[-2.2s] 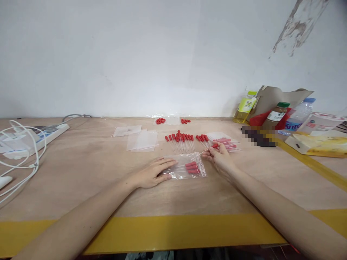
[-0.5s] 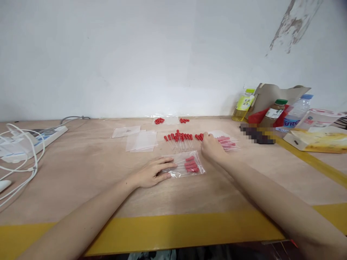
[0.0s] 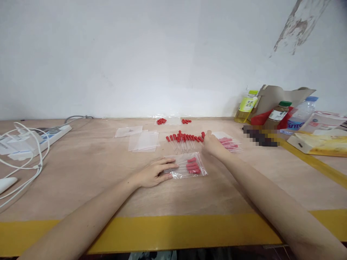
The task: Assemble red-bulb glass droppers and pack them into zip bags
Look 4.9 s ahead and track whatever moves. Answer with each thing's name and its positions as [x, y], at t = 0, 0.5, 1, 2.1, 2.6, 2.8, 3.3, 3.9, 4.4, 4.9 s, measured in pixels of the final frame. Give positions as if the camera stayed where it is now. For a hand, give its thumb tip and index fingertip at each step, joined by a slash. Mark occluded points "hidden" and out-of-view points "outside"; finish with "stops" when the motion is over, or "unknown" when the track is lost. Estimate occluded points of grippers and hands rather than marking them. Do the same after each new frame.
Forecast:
clear zip bag: [185, 165] [185, 165] [185, 165] [185, 165] [186, 165] [191, 162] [181, 148] [146, 144] stops
clear zip bag: hidden hidden hidden hidden hidden hidden [144, 141] [140, 134] [179, 173] [181, 175]
red-bulb glass dropper: [203, 140] [211, 147] [203, 152] [184, 160] hidden hidden hidden hidden hidden hidden
right hand: [207, 143]/[206, 137] [206, 147]/[215, 137] [202, 153]/[209, 147] [196, 156]/[197, 156] [193, 161]/[198, 164] [200, 156]/[197, 157] [191, 149]/[189, 145] [146, 148]/[147, 143] [193, 160]/[195, 164] [194, 170]/[196, 171]

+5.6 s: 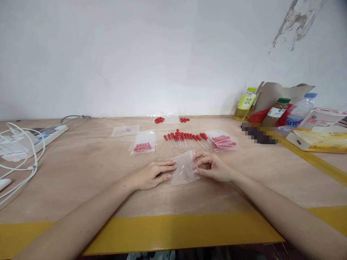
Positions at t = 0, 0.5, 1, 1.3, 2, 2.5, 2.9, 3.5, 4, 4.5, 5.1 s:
red-bulb glass dropper: hidden hidden hidden hidden [200, 140] [200, 140] [200, 138] [211, 149] [199, 162] [188, 164] [186, 168]
left hand: [171, 178]/[179, 168] [170, 178]/[176, 162] [169, 175]/[175, 162] [169, 175]/[175, 163] [169, 176]/[175, 163] [169, 176]/[174, 162] [168, 176]/[174, 161] [169, 176]/[175, 161] [170, 175]/[172, 163] [170, 174]/[174, 162] [168, 170]/[173, 165]
right hand: [195, 174]/[195, 173] [197, 169]/[198, 171] [201, 146]/[200, 145] [200, 142]/[202, 137] [197, 141]/[199, 139] [198, 141]/[199, 141] [202, 139]/[203, 132] [210, 146]/[214, 140] [206, 166]/[207, 161] [197, 167]/[194, 165] [203, 159]/[202, 160]

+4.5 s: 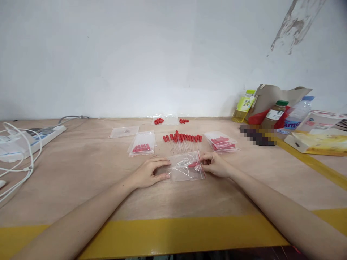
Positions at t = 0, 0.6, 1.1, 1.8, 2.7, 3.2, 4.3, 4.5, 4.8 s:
red-bulb glass dropper: hidden [200, 143] [199, 141] [204, 144] [196, 159] [186, 165] hidden hidden hidden
red-bulb glass dropper: hidden hidden hidden [201, 143] [201, 143] [201, 143] [199, 142] [204, 144] [213, 146]
right hand: [196, 169]/[193, 166] [202, 161]/[201, 162] [198, 143]/[199, 140] [203, 142]/[202, 132] [204, 158]/[205, 155] [194, 162]/[195, 162] [197, 144]/[197, 141] unknown

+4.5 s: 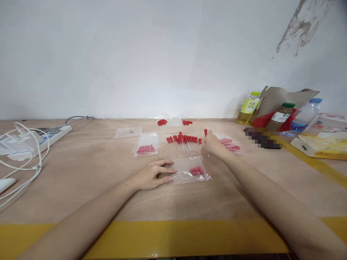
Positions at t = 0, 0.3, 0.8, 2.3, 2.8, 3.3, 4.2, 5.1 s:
red-bulb glass dropper: [208, 145] [218, 148] [201, 161] hidden hidden hidden hidden hidden
red-bulb glass dropper: [200, 145] [200, 145] [200, 145] [202, 144] [225, 148] [215, 153] [216, 155] [192, 165]
left hand: [171, 180]/[177, 172] [172, 180]/[178, 169] [172, 179]/[177, 164] [171, 179]/[178, 171] [172, 179]/[179, 171] [172, 179]/[179, 171] [172, 179]/[178, 167] [173, 178]/[179, 165]

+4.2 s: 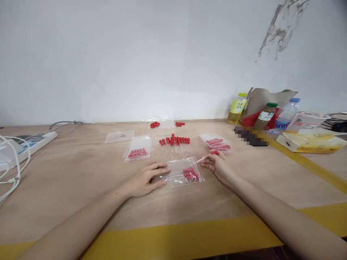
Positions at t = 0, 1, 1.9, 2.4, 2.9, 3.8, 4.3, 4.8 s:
red-bulb glass dropper: [207, 156] [184, 167] hidden hidden hidden hidden hidden hidden
red-bulb glass dropper: hidden [190, 145] [189, 145] [214, 147] [207, 153] [182, 165] hidden hidden
right hand: [207, 155]/[212, 153] [194, 165]/[192, 161] [186, 146]/[186, 141] [211, 144]/[218, 135] [206, 152]/[216, 147] [198, 165]/[195, 162] [197, 162]/[195, 157] [196, 165]/[196, 169]

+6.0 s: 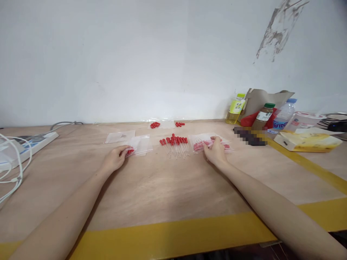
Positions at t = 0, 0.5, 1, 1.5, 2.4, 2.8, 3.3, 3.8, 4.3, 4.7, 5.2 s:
clear zip bag: [129, 148] [122, 148] stops
clear zip bag: [143, 145] [142, 145] [142, 141] [164, 166] [173, 174] [173, 174] [173, 173] [173, 172] [180, 169] [181, 171] [182, 173]
red-bulb glass dropper: hidden hidden [187, 144] [201, 142] [203, 156] [206, 154] [199, 158] [187, 169] [186, 171] [183, 175] [183, 175]
left hand: [128, 149]/[132, 149] [142, 157]/[142, 152] [140, 150]/[145, 147] [150, 182]/[157, 185] [175, 186]/[178, 167] [176, 187]/[178, 168] [177, 186]/[178, 165] [178, 184]/[179, 164] [168, 181]/[173, 165] [168, 182]/[174, 172] [167, 184]/[174, 174]
right hand: [204, 144]/[209, 138] [194, 149]/[192, 149] [185, 147]/[187, 142] [196, 142]/[202, 131] [204, 151]/[207, 149] [207, 150]/[210, 148] [200, 155]/[202, 154] [189, 172]/[190, 170] [198, 171]/[191, 164] [201, 159]/[202, 161] unknown

